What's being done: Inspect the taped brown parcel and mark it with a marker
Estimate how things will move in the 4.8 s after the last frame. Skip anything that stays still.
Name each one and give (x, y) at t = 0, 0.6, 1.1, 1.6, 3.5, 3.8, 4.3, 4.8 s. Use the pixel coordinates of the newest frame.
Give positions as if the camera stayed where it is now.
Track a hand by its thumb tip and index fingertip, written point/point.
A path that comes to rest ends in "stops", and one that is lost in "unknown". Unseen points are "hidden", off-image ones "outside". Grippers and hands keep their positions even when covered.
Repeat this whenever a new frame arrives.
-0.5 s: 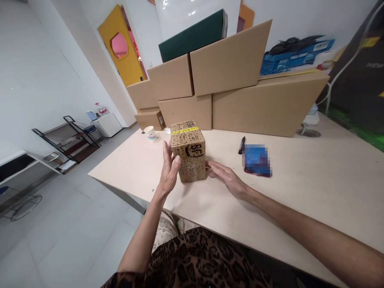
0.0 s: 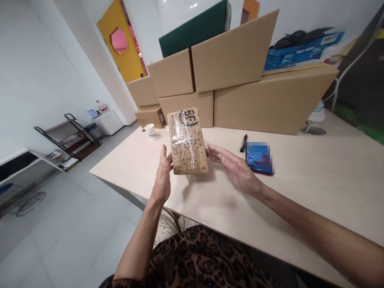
brown parcel with yellow tape: (188, 142) (197, 159) (191, 152) (199, 157) (184, 157) (188, 158) (196, 162) (191, 153)
left hand: (161, 155)/(163, 143) (189, 171)/(175, 141) (180, 153)/(174, 136) unknown
right hand: (221, 159)/(208, 147) (220, 160)/(210, 137) (213, 177)/(208, 141) (209, 188)/(213, 144) (199, 188)/(191, 169) (211, 159)/(210, 147) (211, 158)/(206, 155) (207, 167)/(205, 169)

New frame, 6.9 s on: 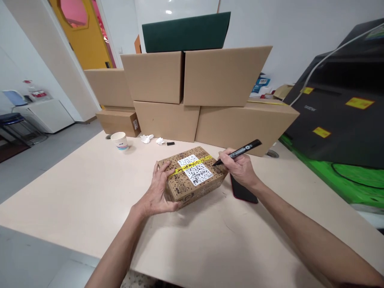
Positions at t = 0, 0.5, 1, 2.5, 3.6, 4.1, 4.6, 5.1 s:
black marker: (238, 152) (226, 152) (232, 152) (221, 189) stops
smartphone with red case: (243, 187) (243, 187) (243, 187) (241, 180) (243, 175) (228, 176) (222, 181) (219, 179)
left hand: (179, 204)/(175, 171) (180, 204)/(175, 171) (180, 203)/(175, 171) (176, 202)/(170, 167) (185, 212)/(185, 197) (232, 202)/(220, 178) (233, 209)/(221, 187) (229, 207)/(215, 179)
right hand: (215, 155)/(220, 165) (212, 155)/(220, 164) (217, 151)/(221, 161) (227, 181)/(240, 169) (243, 173)/(246, 171) (234, 177)/(234, 167) (230, 184)/(227, 169) (226, 184)/(223, 169)

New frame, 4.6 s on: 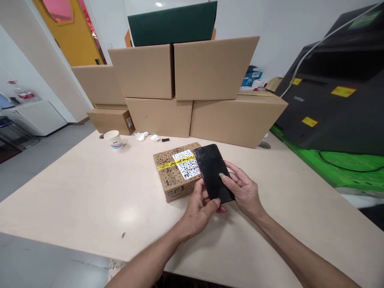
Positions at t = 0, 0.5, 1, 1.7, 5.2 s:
brown parcel with yellow tape: (181, 170) (181, 170) (181, 170) (181, 170) (197, 182)
smartphone with red case: (215, 174) (212, 172) (213, 172) (236, 162) (250, 174)
left hand: (225, 199)/(214, 179) (221, 197)/(209, 173) (220, 197)/(211, 172) (222, 198)/(212, 176) (130, 230)/(127, 169)
right hand: (222, 175)/(220, 162) (219, 176)/(216, 162) (218, 178)/(219, 162) (237, 162)/(244, 159) (209, 180)/(204, 178)

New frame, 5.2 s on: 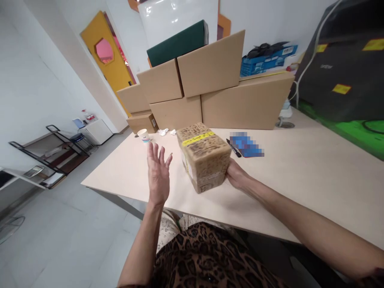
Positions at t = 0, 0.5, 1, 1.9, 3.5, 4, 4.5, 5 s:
brown parcel with yellow tape: (204, 157) (204, 159) (196, 159) (199, 147) (190, 156) (196, 149) (198, 152) (191, 156)
right hand: (214, 155)/(212, 155) (221, 146)/(209, 151) (218, 158)/(206, 161) (242, 144)/(222, 138) (218, 155)/(213, 148) (231, 144)/(224, 143) (241, 140)/(229, 139) (221, 151)/(211, 155)

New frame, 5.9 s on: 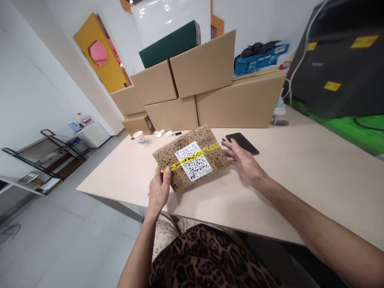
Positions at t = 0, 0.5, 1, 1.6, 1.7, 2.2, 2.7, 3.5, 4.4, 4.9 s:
brown parcel with yellow tape: (192, 158) (197, 164) (191, 156) (193, 156) (193, 159) (191, 156) (200, 144) (194, 137) (203, 137) (194, 146)
left hand: (169, 167)/(168, 163) (171, 172)/(161, 156) (178, 171)/(171, 158) (173, 168)/(164, 160) (170, 167)/(162, 160) (165, 172)/(152, 156) (185, 156)/(167, 143) (183, 160)/(173, 147) (215, 154)/(204, 125) (171, 145)/(161, 135)
right hand: (231, 139)/(218, 142) (242, 133)/(227, 136) (226, 142)/(218, 142) (232, 137)/(219, 141) (232, 138)/(219, 141) (226, 142)/(216, 144) (220, 151)/(218, 150) (222, 147)/(216, 143) (231, 142)/(228, 137) (216, 155)/(216, 148)

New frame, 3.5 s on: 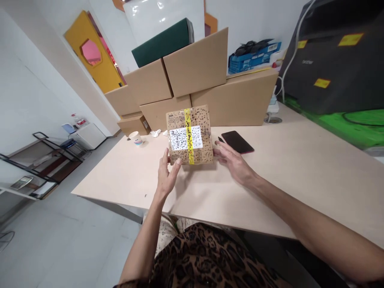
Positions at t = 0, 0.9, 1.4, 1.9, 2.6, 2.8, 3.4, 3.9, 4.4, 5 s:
brown parcel with yellow tape: (190, 137) (199, 137) (190, 145) (193, 146) (183, 150) (183, 148) (186, 147) (188, 146) (180, 146) (186, 148)
left hand: (179, 159)/(169, 147) (210, 153)/(199, 125) (167, 145)/(156, 135) (160, 151)/(167, 145) (144, 155)/(154, 144) (139, 155)/(151, 142) (160, 152)/(171, 149) (158, 153)/(160, 143) (164, 153)/(164, 148) (167, 158)/(168, 148)
right hand: (218, 145)/(212, 142) (226, 140)/(224, 135) (212, 153)/(212, 147) (218, 147)/(214, 145) (225, 145)/(216, 139) (228, 145)/(217, 136) (220, 144)/(214, 144) (220, 144)/(208, 150) (212, 151)/(210, 150) (211, 152)/(206, 148)

